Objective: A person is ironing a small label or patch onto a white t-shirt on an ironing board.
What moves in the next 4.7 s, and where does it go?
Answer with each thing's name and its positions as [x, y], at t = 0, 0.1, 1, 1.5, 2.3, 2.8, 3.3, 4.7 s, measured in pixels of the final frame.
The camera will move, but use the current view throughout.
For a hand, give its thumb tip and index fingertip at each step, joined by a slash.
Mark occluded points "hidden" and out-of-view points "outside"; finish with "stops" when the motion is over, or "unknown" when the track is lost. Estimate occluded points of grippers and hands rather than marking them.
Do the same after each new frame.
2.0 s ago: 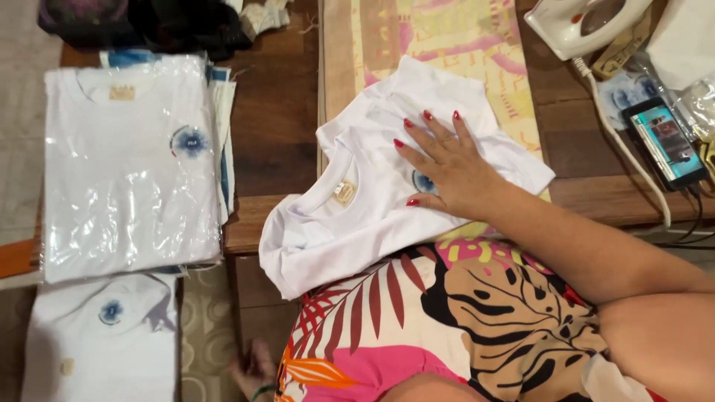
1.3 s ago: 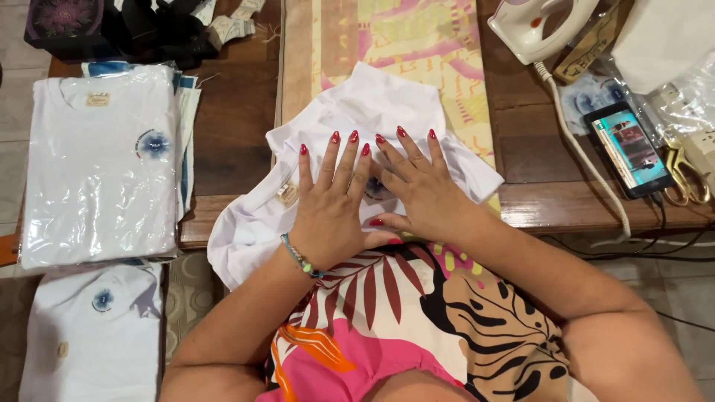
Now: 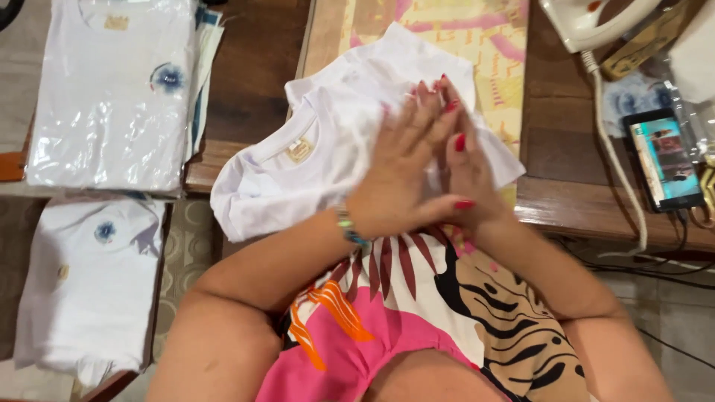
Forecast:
white t-shirt with blue logo: [363, 140] [363, 140] [374, 146] [429, 110] [435, 98] [430, 84] [424, 66] [405, 131]
left hand: [449, 197]/[437, 106] [398, 181]/[375, 102] [274, 189]/[254, 174] [297, 71]/[274, 12] [278, 77]/[290, 63] unknown
right hand: [457, 132]/[449, 78] [450, 120]/[452, 71] [433, 105]/[433, 80] [562, 76]/[610, 23] [562, 190]/[551, 177] unknown

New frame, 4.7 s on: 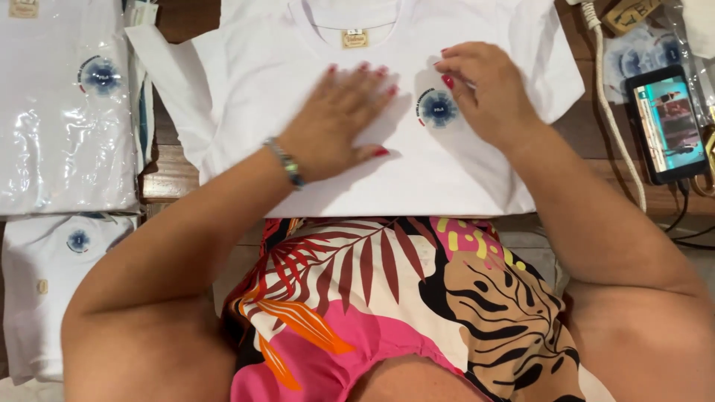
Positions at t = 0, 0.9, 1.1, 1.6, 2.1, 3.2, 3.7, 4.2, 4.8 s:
white t-shirt with blue logo: [374, 117] [374, 117] [374, 117] [374, 117] [374, 117] [367, 120] [381, 106] [399, 43] [379, 106]
clear transfer film: [438, 108] [440, 111] [440, 111] [442, 110] [439, 112] [537, 227] [573, 183] [563, 195] [550, 210]
left hand: [381, 137]/[385, 74] [396, 135]/[400, 60] [396, 135]/[400, 60] [396, 136]/[402, 62] [395, 137]/[401, 64] [229, 157]/[201, 162] [202, 82]/[173, 37] [162, 19]/outside [208, 150]/[209, 117]
right hand: [458, 78]/[443, 65] [450, 93]/[462, 83] [450, 92]/[462, 87] [454, 92]/[449, 86] [460, 106]/[460, 104] [517, 176]/[540, 178] [559, 112]/[571, 103] unknown

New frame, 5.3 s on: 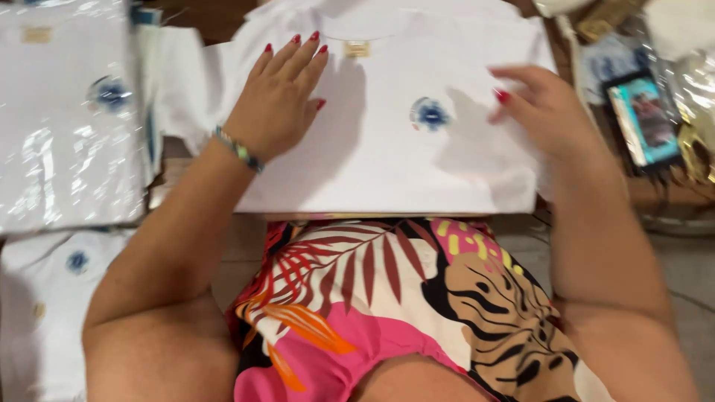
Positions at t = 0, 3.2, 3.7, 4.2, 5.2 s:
cream pressing cloth: [679, 25] hidden hidden [518, 21] [416, 117]

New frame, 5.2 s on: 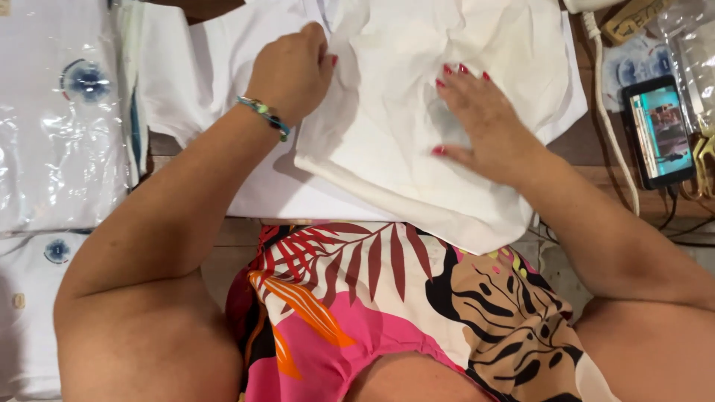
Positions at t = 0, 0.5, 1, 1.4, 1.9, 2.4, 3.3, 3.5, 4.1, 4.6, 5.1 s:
white t-shirt with blue logo: [290, 162] [290, 162] [290, 162] [290, 162] [290, 162] [290, 162] [345, 123] stops
cream pressing cloth: [430, 123] [503, 143] [436, 105] [394, 83] [387, 79] [454, 112] [441, 116] stops
left hand: [327, 60]/[316, 64] [508, 132]/[514, 31] [340, 42]/[347, 23] [299, 105]/[313, 102] [238, 111]/[255, 73] [421, 211]/[484, 211] [354, 73]/[351, 66] [353, 80]/[366, 71] [353, 88]/[366, 70] [353, 93]/[368, 71] [354, 95]/[368, 71]

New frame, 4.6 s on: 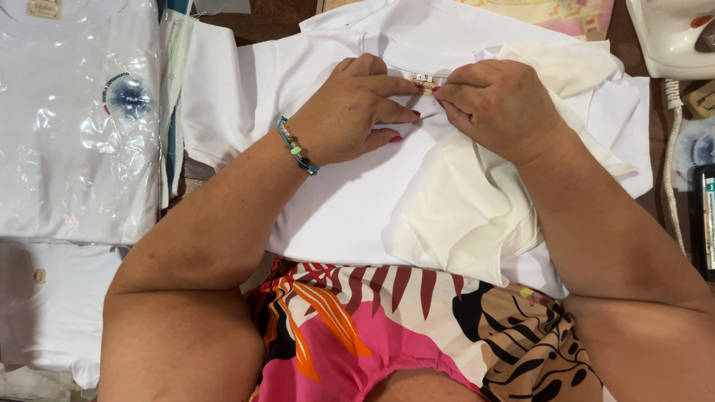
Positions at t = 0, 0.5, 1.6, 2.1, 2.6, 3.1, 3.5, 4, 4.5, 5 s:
left hand: [398, 138]/[419, 121] [399, 140]/[418, 120] [399, 141]/[415, 121] [421, 91]/[418, 93] [430, 93]/[415, 94] [418, 85]/[406, 100] [416, 85]/[414, 99] [413, 83]/[402, 102] [412, 84]/[419, 99] [404, 84]/[428, 90]

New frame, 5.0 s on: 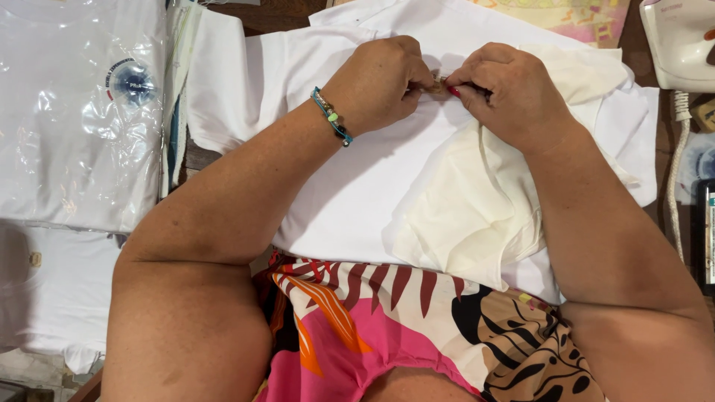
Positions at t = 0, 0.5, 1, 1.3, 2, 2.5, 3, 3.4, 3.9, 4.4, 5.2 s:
white t-shirt with blue logo: [391, 160] [387, 156] [386, 152] [387, 153] [388, 153] [389, 153] [390, 153] [389, 153] [389, 152] [389, 152] [409, 146]
left hand: [411, 84]/[435, 92] [401, 82]/[416, 94] [411, 86]/[418, 94] [408, 83]/[416, 93] [404, 81]/[413, 92] [412, 82]/[409, 94] [409, 78]/[409, 91] [411, 83]/[410, 90] [409, 81]/[410, 91] [412, 80]/[414, 89] [415, 165]/[414, 111]
right hand: [456, 89]/[447, 82] [442, 96]/[436, 86] [448, 97]/[440, 87] [449, 95]/[441, 89] [447, 94]/[441, 89] [450, 92]/[443, 87] [452, 92]/[442, 86] [443, 96]/[440, 89] [443, 97]/[440, 90] [448, 95]/[440, 89] [449, 85]/[428, 67]

